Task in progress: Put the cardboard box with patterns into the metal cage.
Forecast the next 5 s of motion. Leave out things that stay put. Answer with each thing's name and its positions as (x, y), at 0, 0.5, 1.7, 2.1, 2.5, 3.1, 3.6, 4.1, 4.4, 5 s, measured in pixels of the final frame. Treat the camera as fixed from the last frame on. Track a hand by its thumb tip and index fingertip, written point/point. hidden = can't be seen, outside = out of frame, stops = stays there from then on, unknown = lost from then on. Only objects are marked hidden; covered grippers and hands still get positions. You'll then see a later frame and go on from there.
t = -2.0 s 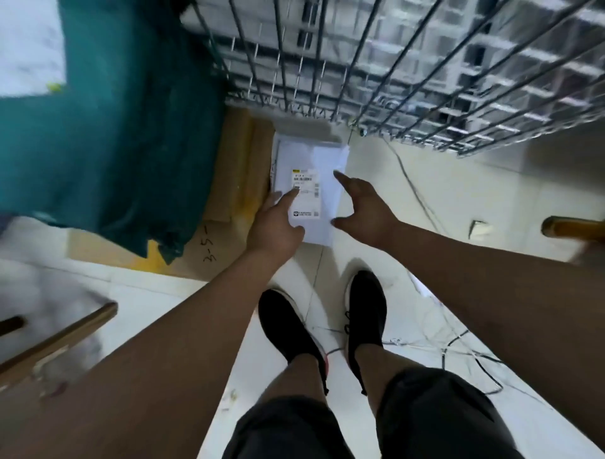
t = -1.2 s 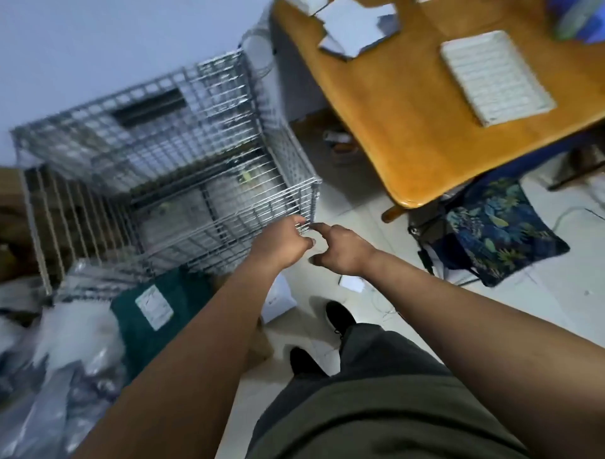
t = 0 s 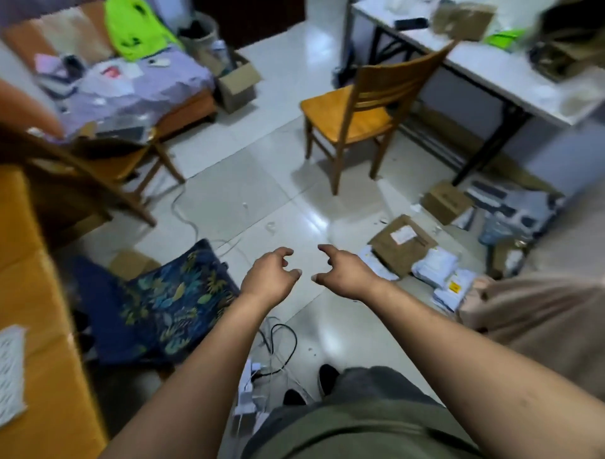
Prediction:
printed cardboard box with shipping label: (402, 244) (402, 244) (402, 244) (406, 243) (405, 243) (425, 226) (472, 199) (495, 233) (488, 325) outside
left hand: (300, 268)/(292, 250) (412, 264)/(411, 246) (416, 222)/(419, 210) (397, 245)/(396, 229) (397, 243)/(402, 225) (415, 224)/(425, 203) (459, 188)/(490, 165) (484, 212)/(543, 206) (485, 291)/(568, 311) outside
right hand: (313, 276)/(320, 244) (421, 282)/(438, 264) (427, 236)/(443, 234) (410, 250)/(427, 254) (406, 247)/(427, 246) (421, 237)/(452, 232) (462, 206)/(513, 211) (474, 233)/(535, 271) (462, 318)/(515, 386) outside

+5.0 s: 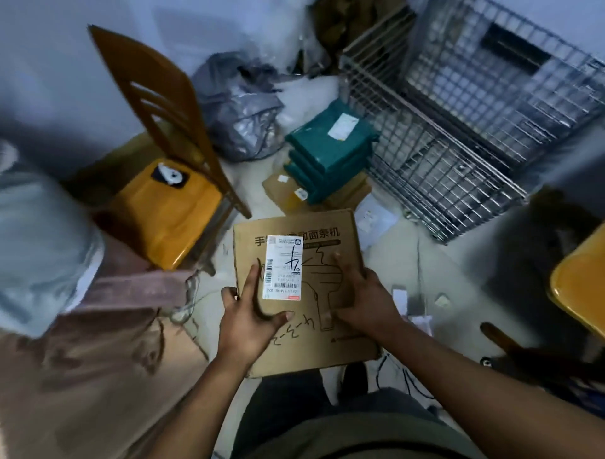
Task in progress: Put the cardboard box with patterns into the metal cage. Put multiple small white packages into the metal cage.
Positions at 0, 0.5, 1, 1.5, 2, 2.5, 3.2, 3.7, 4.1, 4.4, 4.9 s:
printed cardboard box with shipping label: (304, 292) (349, 238) (375, 231) (372, 232) (371, 233) (364, 238) (364, 238) (364, 238) (364, 238) hidden hidden
left hand: (294, 315)/(256, 260) (340, 227)/(342, 178) (369, 215)/(376, 179) (366, 220)/(370, 195) (363, 223)/(368, 203) (389, 206)/(396, 197) (441, 176)/(453, 174) (520, 236)/(540, 241) outside outside outside
right hand: (327, 314)/(341, 249) (358, 245)/(399, 216) (380, 227)/(413, 213) (375, 233)/(399, 223) (372, 237)/(395, 225) (390, 210)/(406, 203) (435, 193)/(459, 189) (504, 270)/(543, 295) outside outside outside

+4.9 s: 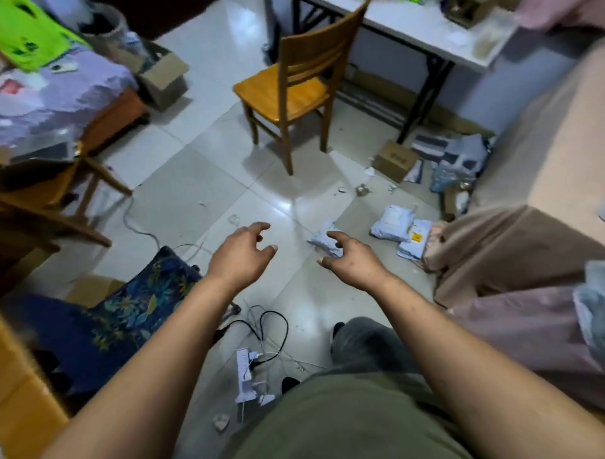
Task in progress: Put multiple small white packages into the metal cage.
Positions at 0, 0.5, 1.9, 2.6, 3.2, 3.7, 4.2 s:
small white mailer package: (326, 240) (326, 240) (344, 224) (347, 224) (372, 209) (404, 195) (446, 204)
left hand: (280, 242)/(273, 222) (371, 195)/(373, 175) (330, 225)/(338, 214) (335, 226)/(341, 216) (355, 207)/(366, 196) (385, 191)/(406, 185) (429, 204)/(464, 204)
right hand: (323, 257)/(332, 232) (407, 209)/(419, 199) (337, 238)/(347, 225) (338, 237)/(351, 223) (362, 225)/(374, 212) (385, 209)/(408, 200) (418, 216)/(458, 224)

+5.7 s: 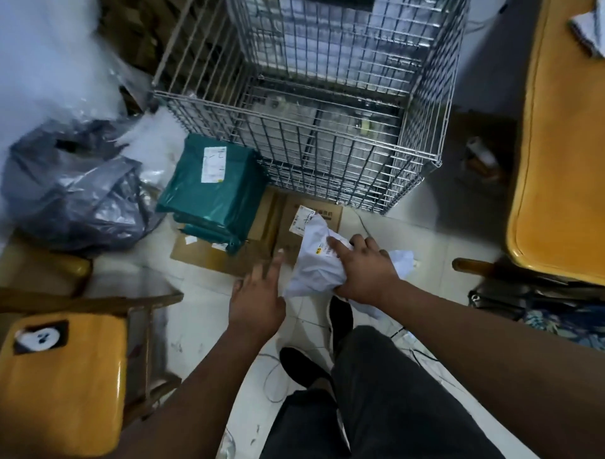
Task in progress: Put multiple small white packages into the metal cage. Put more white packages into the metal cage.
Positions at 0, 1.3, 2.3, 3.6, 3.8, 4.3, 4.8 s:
small white mailer package: (333, 265) (279, 244) (370, 235) stops
left hand: (281, 297)/(275, 249) (261, 262)/(262, 235) (347, 242)/(360, 221) (361, 207)/(371, 190) (383, 179)/(393, 159) (493, 131)/(505, 98) outside
right hand: (335, 289)/(333, 237) (281, 263)/(280, 236) (368, 250)/(368, 224) (377, 198)/(381, 189) (396, 178)/(398, 168) (496, 159)/(508, 136) outside

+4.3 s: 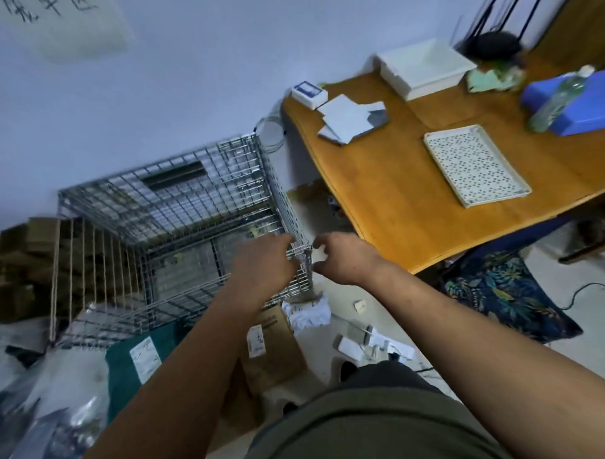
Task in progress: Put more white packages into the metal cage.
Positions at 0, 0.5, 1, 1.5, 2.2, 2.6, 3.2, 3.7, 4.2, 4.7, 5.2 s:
left hand: (304, 255)/(299, 231) (390, 233)/(384, 210) (499, 283)/(508, 260) outside unknown
right hand: (318, 264)/(317, 244) (403, 250)/(406, 228) (496, 313)/(511, 305) outside unknown

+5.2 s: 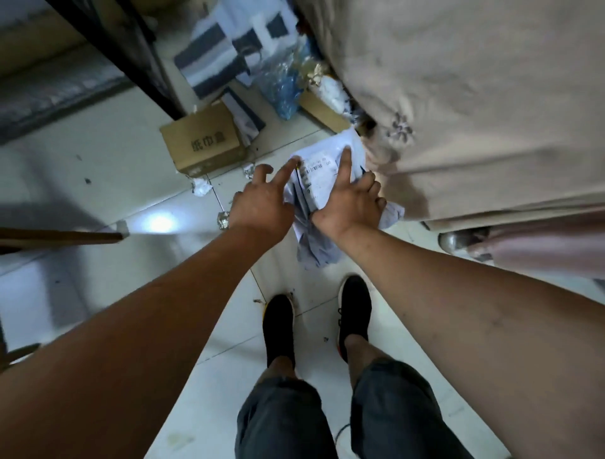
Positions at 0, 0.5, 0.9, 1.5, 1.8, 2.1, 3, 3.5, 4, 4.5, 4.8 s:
plump white mailer package: (329, 194) (494, 265) outside outside outside outside outside outside outside outside outside
left hand: (289, 200)/(294, 154) (533, 270)/outside outside outside outside outside outside outside outside outside outside
right hand: (318, 209)/(358, 148) (510, 288)/outside outside outside outside outside outside outside outside outside outside

